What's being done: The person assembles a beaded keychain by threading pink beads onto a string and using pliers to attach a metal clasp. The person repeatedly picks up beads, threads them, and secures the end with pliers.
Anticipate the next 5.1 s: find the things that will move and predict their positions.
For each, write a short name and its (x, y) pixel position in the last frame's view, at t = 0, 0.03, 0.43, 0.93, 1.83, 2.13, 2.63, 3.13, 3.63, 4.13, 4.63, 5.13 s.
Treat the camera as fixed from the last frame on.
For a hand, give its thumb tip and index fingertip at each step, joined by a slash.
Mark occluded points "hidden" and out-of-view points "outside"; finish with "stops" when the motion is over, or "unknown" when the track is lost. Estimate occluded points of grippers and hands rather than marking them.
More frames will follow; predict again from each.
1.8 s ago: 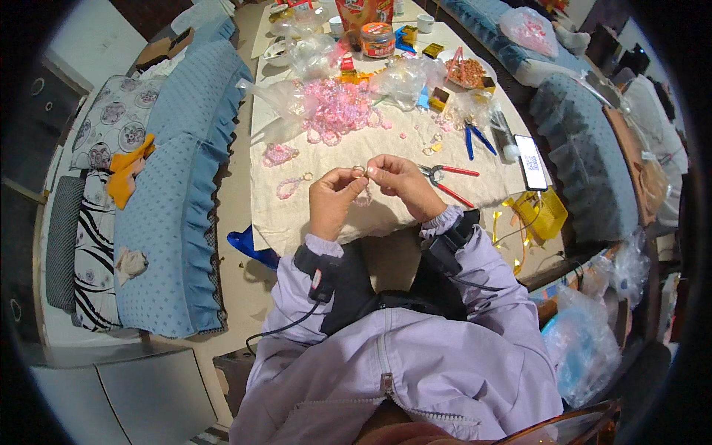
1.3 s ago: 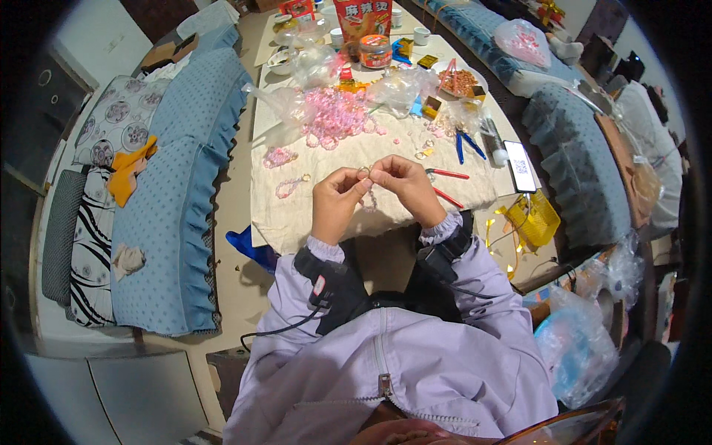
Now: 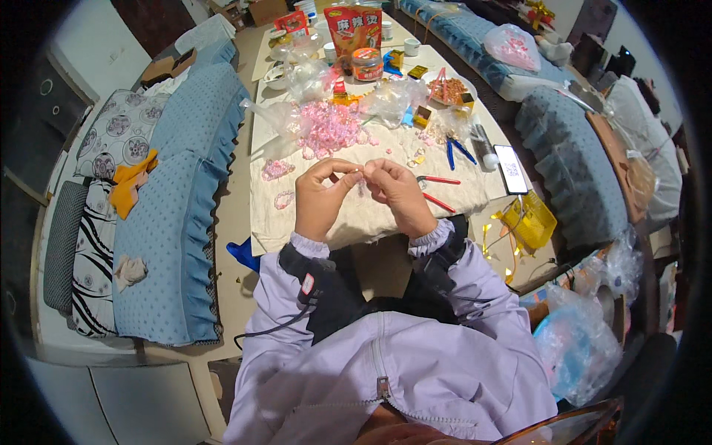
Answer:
pink beaded loop keychain with gold ring: (362, 186) (364, 187) (355, 184) (341, 186) (339, 187) (343, 187) (350, 241) (336, 224) (329, 222) (334, 212) (338, 204) (336, 209)
pink flower charm: (374, 141) (374, 141) (374, 141) (374, 141) (374, 141) (374, 141) (374, 141) (374, 141) (376, 144) (373, 157) (359, 180) (357, 184)
left hand: (359, 174)/(356, 170) (358, 174)/(355, 170) (352, 176)/(348, 171) (343, 158)/(332, 155) (342, 161)/(335, 157) (342, 167)/(339, 162) (353, 213)/(346, 209) (342, 199)/(335, 198) (332, 197)/(326, 197) (335, 185)/(327, 184) (343, 179)/(333, 177) (345, 181)/(335, 180)
right hand: (368, 167)/(363, 173) (368, 167)/(363, 173) (364, 165)/(356, 171) (343, 186)/(350, 163) (357, 154)/(351, 159) (354, 160)/(354, 167) (355, 210)/(359, 211) (373, 174)/(374, 169) (378, 145)/(377, 141) (374, 158)/(370, 154) (364, 177)/(355, 174) (364, 180)/(357, 176)

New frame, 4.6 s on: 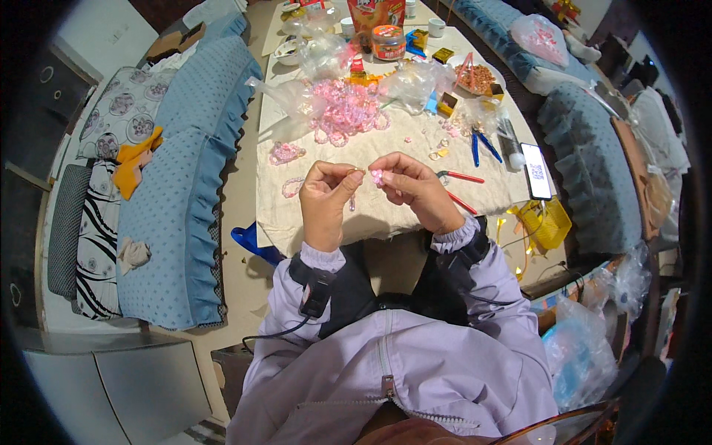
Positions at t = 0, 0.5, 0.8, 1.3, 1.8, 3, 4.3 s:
pink beaded loop keychain with gold ring: (353, 201) (350, 208) (351, 209) (355, 205) (365, 191) (376, 189) (364, 178)
pink flower charm: (377, 177) (376, 182) (375, 182) (367, 188) (373, 177) (388, 163) hidden
left hand: (359, 174)/(348, 171) (362, 176)/(350, 175) (362, 178)/(350, 176) (363, 177)/(352, 175) (365, 166)/(353, 162) (383, 164)/(377, 149) (364, 168)/(361, 166)
right hand: (383, 174)/(373, 168) (384, 178)/(375, 172) (384, 177)/(376, 170) (382, 172)/(384, 168) (379, 166)/(386, 160) (390, 151)/(401, 138) (371, 165)/(372, 165)

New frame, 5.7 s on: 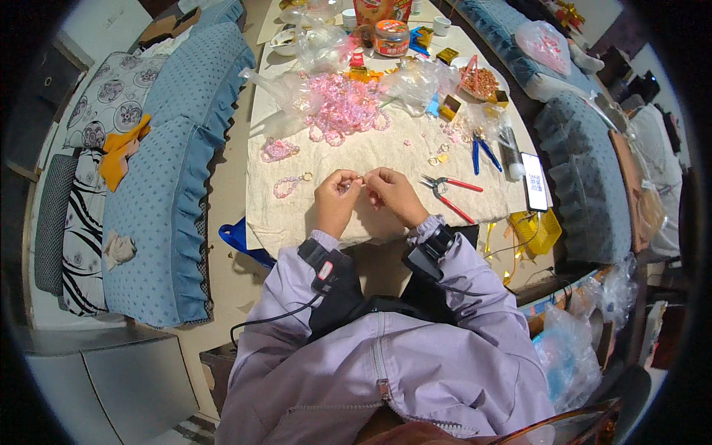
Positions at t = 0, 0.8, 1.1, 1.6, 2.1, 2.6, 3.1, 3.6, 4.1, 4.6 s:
pink beaded loop keychain with gold ring: (346, 188) (348, 202) (345, 196) (350, 190) (348, 202) (357, 194) (371, 191) (373, 186) (373, 187) (367, 184)
left hand: (358, 180)/(356, 178) (354, 175)/(351, 175) (343, 167)/(345, 173) (346, 168)/(354, 169) (360, 190)/(351, 184) (368, 203)/(360, 180) (365, 200)/(359, 174) (350, 187)/(347, 165) (354, 177)/(353, 152) (378, 193)/(374, 168)
right hand: (366, 175)/(365, 186) (370, 184)/(374, 186) (368, 187)/(369, 180) (358, 164)/(363, 159) (362, 170)/(371, 168) (363, 171)/(371, 159) (376, 158)/(382, 149) (375, 153)/(383, 144) (375, 155)/(381, 147) (372, 162)/(374, 152)

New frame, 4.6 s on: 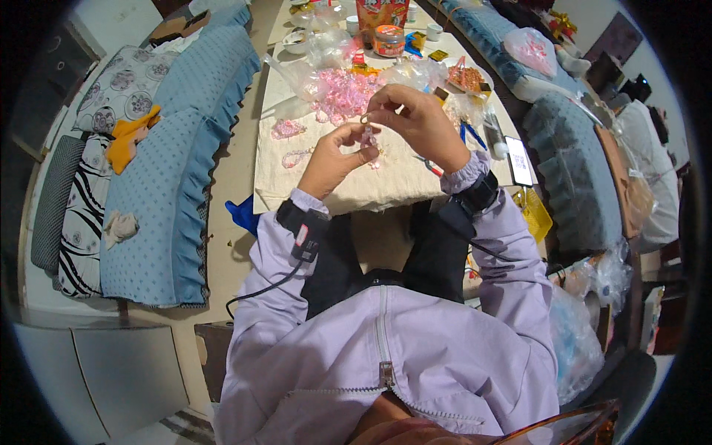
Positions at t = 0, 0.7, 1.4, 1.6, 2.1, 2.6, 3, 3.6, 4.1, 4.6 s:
pink beaded loop keychain with gold ring: (368, 140) (346, 146) (348, 145) (343, 148) (359, 174) (361, 176) (366, 177) (372, 209) (364, 194) (353, 184)
red-handled pliers: (433, 168) (433, 168) (433, 168) (433, 168) (433, 168) (433, 168) (433, 168) (433, 168) (434, 164) (441, 156)
left hand: (377, 150)/(374, 132) (362, 139)/(366, 135) (355, 137)/(354, 133) (359, 139)/(356, 134) (364, 144)/(366, 142) (367, 145)/(365, 144) (375, 154)/(370, 151) (377, 188)/(383, 194) (367, 168)/(374, 173) (361, 161)/(365, 159)
right hand: (373, 117)/(375, 110) (368, 121)/(373, 120) (378, 136)/(376, 127) (384, 141)/(376, 132) (390, 140)/(384, 131) (388, 151)/(386, 142) (383, 152)/(385, 147) (390, 191)/(390, 185) (427, 176)/(440, 152) (438, 168)/(443, 160)

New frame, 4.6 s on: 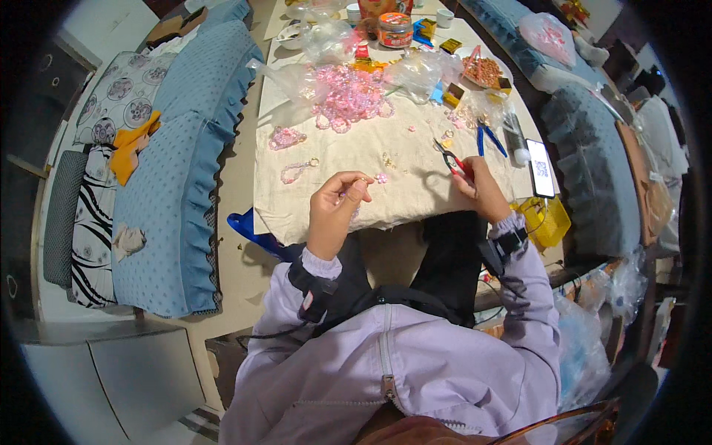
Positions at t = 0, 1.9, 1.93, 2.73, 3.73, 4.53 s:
pink beaded loop keychain with gold ring: (355, 209) (353, 209) (353, 209) (366, 223) (362, 207) (371, 228)
red-handled pliers: (455, 165) (410, 222) (411, 222) (403, 215) (444, 154) (451, 165)
left hand: (363, 183)/(368, 179) (375, 198)/(375, 187) (375, 198)/(374, 187) (373, 193)/(378, 186) (355, 189)/(365, 179) (371, 204)/(371, 181)
right hand: (452, 179)/(458, 168) (423, 230)/(407, 228) (423, 230)/(408, 229) (425, 216)/(400, 228) (439, 159)/(443, 138) (381, 199)/(374, 201)

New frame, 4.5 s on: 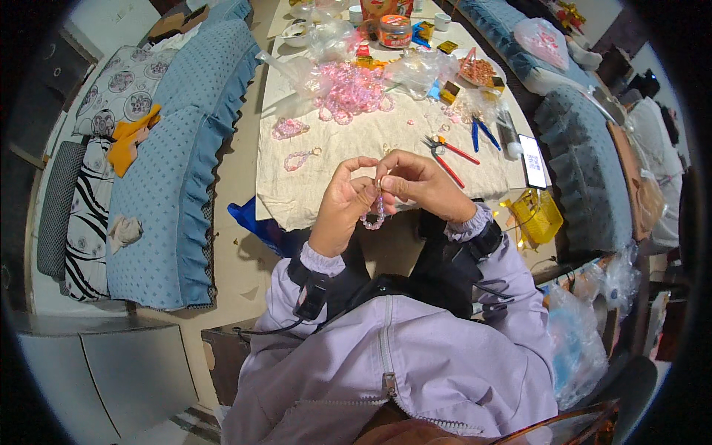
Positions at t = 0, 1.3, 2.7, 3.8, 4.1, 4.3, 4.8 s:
pink beaded loop keychain with gold ring: (375, 207) (381, 159) (345, 157) (366, 170) (379, 166) (384, 167) (384, 172)
left hand: (376, 183)/(374, 164) (359, 145)/(360, 129) (337, 145)/(339, 142) (360, 152)/(362, 153) (373, 150)/(375, 149) (377, 151)/(378, 150) (385, 156)/(384, 153)
right hand: (385, 179)/(378, 182) (382, 129)/(396, 125) (379, 166)/(384, 162) (402, 145)/(400, 150) (393, 150)/(390, 150) (393, 152)/(390, 151) (393, 156)/(398, 151)

